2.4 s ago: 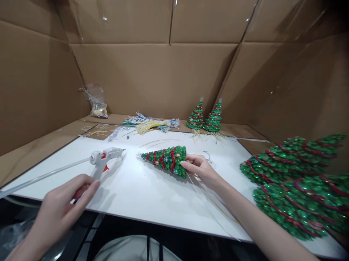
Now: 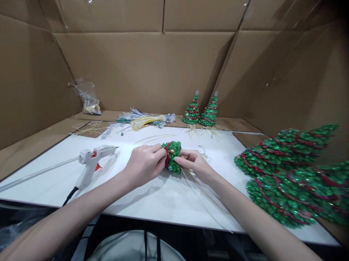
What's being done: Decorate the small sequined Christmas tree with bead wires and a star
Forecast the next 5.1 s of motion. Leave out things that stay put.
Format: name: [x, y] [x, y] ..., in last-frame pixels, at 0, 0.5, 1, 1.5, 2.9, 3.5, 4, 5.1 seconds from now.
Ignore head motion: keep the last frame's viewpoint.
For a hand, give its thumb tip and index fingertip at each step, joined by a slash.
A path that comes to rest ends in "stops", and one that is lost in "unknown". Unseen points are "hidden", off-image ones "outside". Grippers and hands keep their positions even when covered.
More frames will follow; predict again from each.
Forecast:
small green sequined Christmas tree: [169, 157] [171, 157] [170, 157] [162, 156] stops
yellow and white bead wire: [150, 138] [150, 138] [150, 138] [150, 138] [150, 138] [156, 137] [169, 108] hidden
left hand: [164, 156]/[163, 160] [165, 156]/[164, 162] [164, 160]/[166, 164] [139, 116]/[140, 117] [153, 135]/[151, 133] [153, 139]/[151, 136] [159, 125]/[158, 128] [150, 134]/[149, 140]
right hand: [174, 159]/[175, 163] [174, 159]/[174, 163] [174, 159]/[176, 164] [175, 159]/[180, 165] [176, 156]/[181, 164] [177, 156]/[183, 164] [176, 155]/[183, 163] [175, 156]/[177, 162]

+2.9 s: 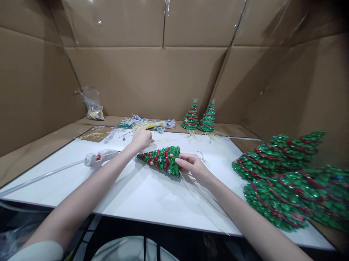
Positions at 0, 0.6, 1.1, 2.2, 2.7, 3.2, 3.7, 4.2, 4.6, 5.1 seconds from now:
small green sequined Christmas tree: [162, 160] [162, 160] [162, 160] [164, 160] [167, 164] [167, 166] [166, 167] [166, 173] stops
yellow and white bead wire: [156, 141] [156, 142] [169, 117] [138, 110] [132, 128] [119, 149] [120, 161] [115, 177] [113, 183] [115, 182]
left hand: [154, 140]/[152, 138] [153, 144]/[152, 140] [160, 130]/[158, 133] [151, 139]/[150, 144] [154, 152]/[150, 155] [159, 163]/[157, 163] [154, 166]/[152, 167] [156, 167]/[153, 169] [155, 170]/[151, 174] [159, 168]/[154, 172]
right hand: [175, 160]/[180, 168] [176, 159]/[182, 167] [176, 158]/[182, 167] [175, 160]/[176, 165] [175, 173]/[189, 174] unknown

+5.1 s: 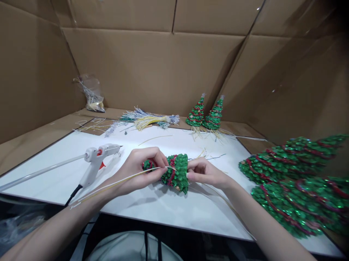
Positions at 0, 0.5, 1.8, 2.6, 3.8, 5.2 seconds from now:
yellow and white bead wire: [118, 182] [125, 194] [135, 171] [144, 169] [156, 170] [159, 168]
left hand: [167, 168]/[162, 172] [171, 174]/[170, 179] [174, 171]/[175, 171] [178, 170]/[181, 167] [175, 172]/[171, 177] [143, 166]/[142, 171]

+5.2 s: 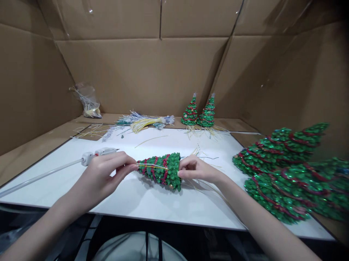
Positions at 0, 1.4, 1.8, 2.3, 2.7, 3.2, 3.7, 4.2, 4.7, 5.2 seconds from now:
small green sequined Christmas tree: [162, 170] [168, 170] [169, 170] [168, 167] [168, 167] [171, 168] [171, 167] [168, 168] stops
yellow and white bead wire: [151, 166] [163, 168] [164, 168] hidden hidden hidden hidden hidden hidden hidden
left hand: [136, 165]/[135, 170] [163, 169]/[156, 171] [160, 169]/[158, 176] [159, 166]/[156, 171] [161, 168]/[158, 170] [161, 169]/[158, 170] [161, 167]/[156, 170] [159, 163]/[161, 165] stops
right hand: [177, 176]/[183, 179] [175, 175]/[181, 179] [175, 174]/[180, 179] [174, 173]/[175, 178] [172, 171]/[178, 177] [172, 171]/[181, 177] stops

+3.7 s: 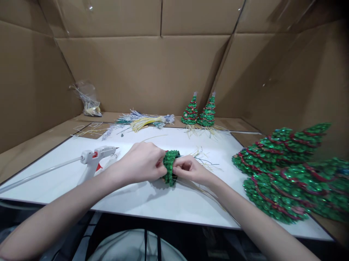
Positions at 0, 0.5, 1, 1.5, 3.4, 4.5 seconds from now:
small green sequined Christmas tree: [170, 166] [166, 166] [166, 166] [166, 167] [158, 160] [160, 160]
white hot glue gun: [94, 160] [94, 160] [94, 160] [94, 160] hidden [125, 179]
left hand: [160, 165]/[154, 169] [157, 162]/[159, 164] stops
right hand: [170, 172]/[179, 176] [170, 169]/[181, 175] [170, 169]/[180, 175] [168, 170]/[179, 175] [165, 166]/[173, 175] [166, 166]/[175, 174]

